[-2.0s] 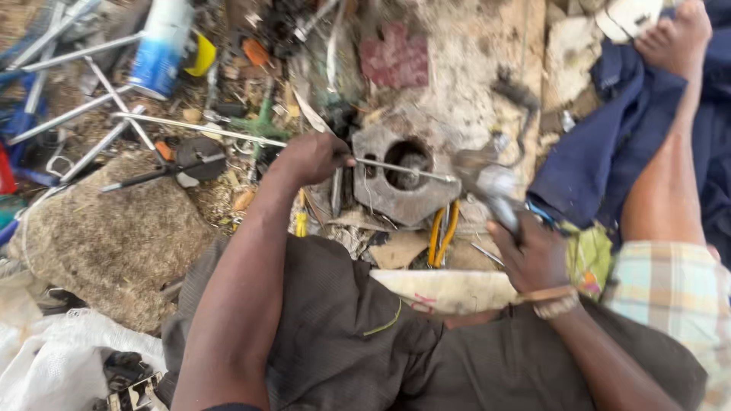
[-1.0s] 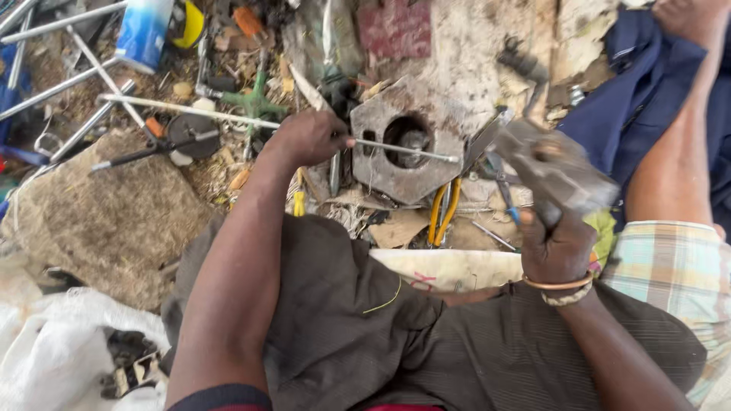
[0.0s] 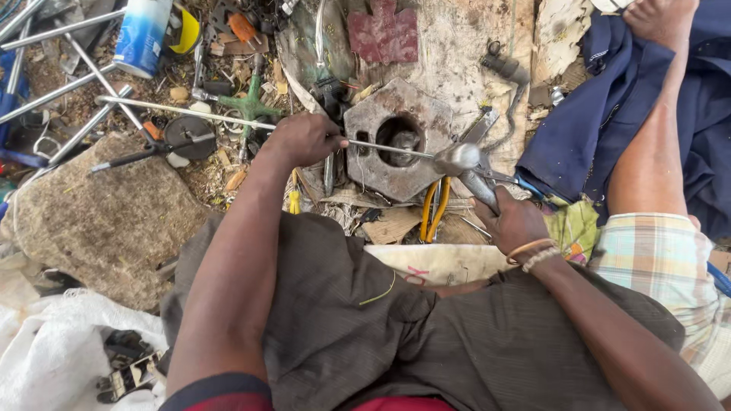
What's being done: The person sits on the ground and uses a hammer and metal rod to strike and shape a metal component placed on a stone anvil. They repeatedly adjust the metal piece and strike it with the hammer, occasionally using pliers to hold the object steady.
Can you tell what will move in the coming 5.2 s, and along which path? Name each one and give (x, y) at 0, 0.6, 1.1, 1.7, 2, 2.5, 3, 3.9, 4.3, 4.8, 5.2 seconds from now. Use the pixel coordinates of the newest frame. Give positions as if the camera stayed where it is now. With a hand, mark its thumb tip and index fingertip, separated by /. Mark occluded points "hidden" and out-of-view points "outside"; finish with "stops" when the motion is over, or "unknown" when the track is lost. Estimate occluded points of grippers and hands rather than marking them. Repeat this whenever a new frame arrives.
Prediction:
hammer with metal handle: (476, 183) (488, 181) (516, 174) (514, 189) (500, 171) (510, 161) (494, 177) (475, 185) (475, 185) (493, 174) (503, 161)
right hand: (478, 204)/(495, 193) (487, 204)/(505, 199) (503, 197)/(524, 197) (491, 200)/(508, 200) (493, 198)/(509, 203) (503, 186)/(506, 204) (481, 200)/(501, 213) (475, 206)/(497, 216) (472, 208)/(493, 214) (484, 196)/(507, 210) (496, 173)/(508, 179)

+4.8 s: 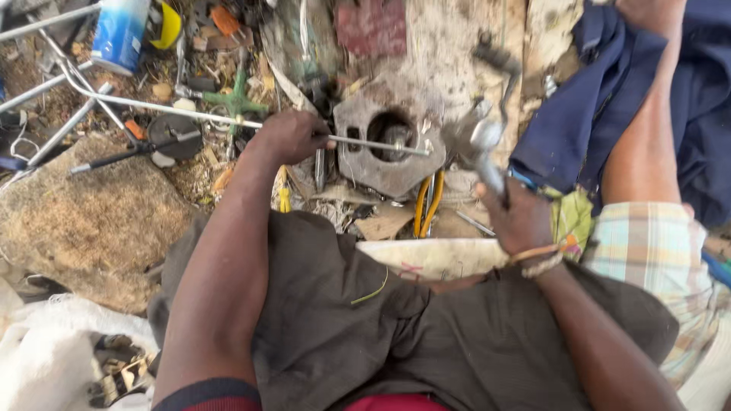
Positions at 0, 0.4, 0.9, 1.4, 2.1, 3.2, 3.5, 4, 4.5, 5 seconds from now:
hammer with metal handle: (488, 168) (497, 155) (498, 171) (498, 171) (498, 171) (498, 171) (498, 171) (498, 171) (498, 171) (495, 153)
long bent metal rod: (256, 124) (253, 121) (251, 113) (257, 120) (250, 112) (299, 111) (311, 132) (314, 146) (318, 139) (300, 99)
small metal ring: (427, 123) (427, 123) (427, 123) (427, 123) (429, 148) outside outside hidden hidden hidden
left hand: (335, 145)/(325, 138) (334, 140)/(329, 133) (335, 122)/(327, 115) (333, 123)/(323, 115) (325, 103)/(316, 99) (346, 113)/(348, 112) (374, 132)/(376, 122) (371, 160)/(371, 143) (362, 136)/(344, 135) (344, 96)/(324, 107)
right hand: (479, 190)/(501, 204) (490, 166)/(503, 173) (395, 203)/(406, 200) (366, 232)/(369, 220) (420, 152)/(434, 145) (341, 228)/(334, 220) outside (555, 218)/(596, 188) (513, 142)/(518, 127) (479, 148)/(505, 135)

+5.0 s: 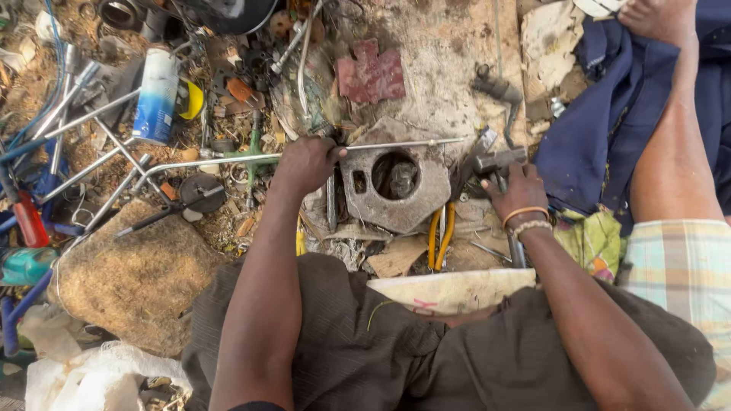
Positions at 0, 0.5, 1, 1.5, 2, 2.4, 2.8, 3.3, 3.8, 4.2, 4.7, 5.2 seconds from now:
hammer with metal handle: (504, 186) (515, 187) (478, 162) (483, 150) (500, 154) (495, 156) (477, 172) (497, 161) (503, 158) (493, 167) (504, 159) (522, 159)
left hand: (343, 148)/(327, 159) (342, 141)/(329, 143) (344, 146)/(335, 143) (339, 146)/(334, 144) (345, 148)/(337, 147) (346, 148)/(337, 148) stops
right hand: (486, 182)/(513, 166) (503, 170)/(507, 168) (468, 162)/(468, 162) (473, 155)/(481, 156) (491, 160)/(494, 171) (487, 156)/(489, 174) (463, 165)/(477, 187) (486, 161)/(489, 177) (494, 160)/(494, 181) (476, 164)/(486, 186) (492, 165)/(499, 191) (507, 171)/(502, 186)

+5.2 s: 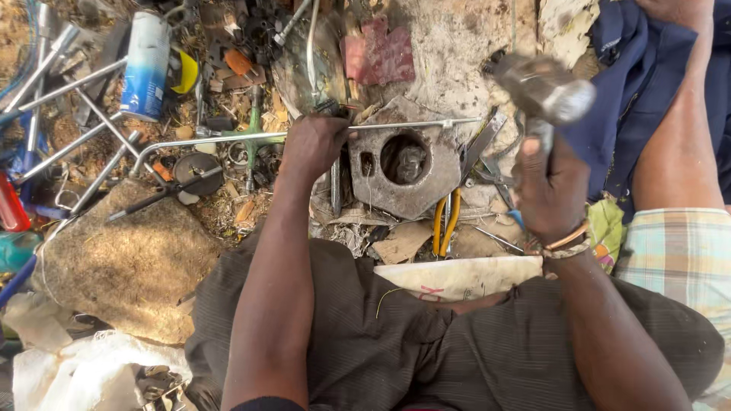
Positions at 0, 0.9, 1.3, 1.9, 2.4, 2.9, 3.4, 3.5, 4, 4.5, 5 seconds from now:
hammer with metal handle: (540, 139) (495, 159) (569, 142) (486, 155) (507, 144) (500, 151) (518, 158) (521, 160) (515, 162) stops
long bent metal rod: (306, 132) (305, 149) (310, 147) (308, 152) (310, 151) (309, 146) (299, 170) (293, 171) (301, 202) stops
small metal ring: hidden hidden hidden hidden hidden hidden hidden hidden (389, 112) (415, 103) (446, 93)
left hand: (350, 129)/(346, 126) (353, 140)/(339, 146) (352, 135)/(343, 145) (351, 134)/(342, 144) (356, 139)/(336, 144) (358, 135)/(342, 141) (341, 173)/(329, 168) (330, 176)/(317, 169) (347, 192)/(322, 201) (358, 188)/(321, 200) (356, 189)/(318, 198)
right hand: (524, 151)/(515, 167) (485, 155)/(486, 180) (522, 155)/(515, 151) (473, 152)/(486, 167) (500, 140)/(494, 167) (492, 151)/(483, 167) (514, 128)/(509, 160) (503, 130)/(511, 145) (421, 110)/(408, 106) (396, 124)/(375, 123) (444, 101)/(440, 96)

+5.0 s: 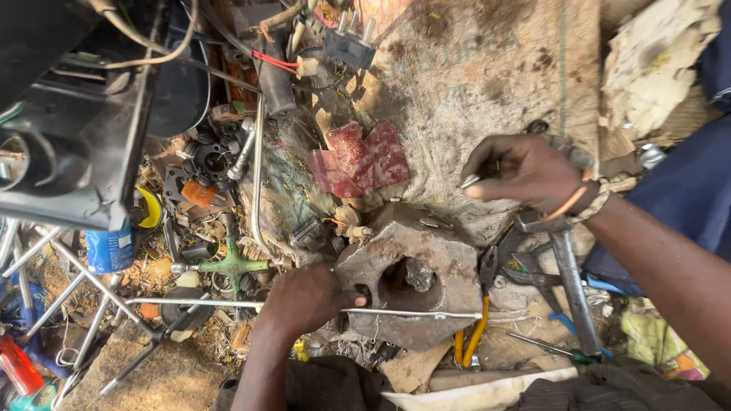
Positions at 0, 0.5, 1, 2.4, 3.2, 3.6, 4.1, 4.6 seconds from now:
long bent metal rod: (303, 307) (290, 296) (248, 286) (248, 286) (248, 286) (284, 288) (335, 236) (258, 203)
left hand: (362, 301)/(321, 308) (364, 262)/(353, 262) outside outside outside (252, 378)/(263, 364) (282, 286)/(286, 275) (193, 290)/(192, 276)
right hand: (467, 192)/(462, 178) (492, 288)/(473, 267) outside (584, 355)/(569, 316) (566, 388)/(569, 347) (468, 322)/(468, 301) (516, 298)/(534, 281) (419, 277)/(442, 258)

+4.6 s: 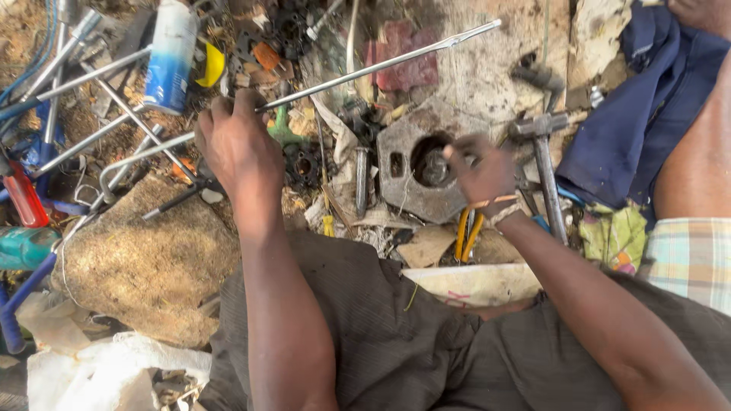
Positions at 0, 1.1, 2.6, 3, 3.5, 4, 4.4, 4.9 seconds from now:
long bent metal rod: (297, 95) (312, 111) (310, 146) (299, 125) (328, 166) (332, 170) (396, 167) (411, 120)
left hand: (256, 118)/(260, 102) (286, 125)/(280, 112) (299, 149)/(302, 140) (313, 126)/(319, 123) (356, 164)/(348, 153) (358, 168)/(354, 154) (371, 177)/(367, 161) (377, 148)/(366, 145)
right hand: (441, 150)/(456, 143) (456, 160)/(468, 152) (495, 152)/(505, 110) (501, 143)/(498, 130) (638, 138)/(654, 128) (578, 60)/(592, 39) (537, 168)/(525, 156) (548, 161)/(569, 148)

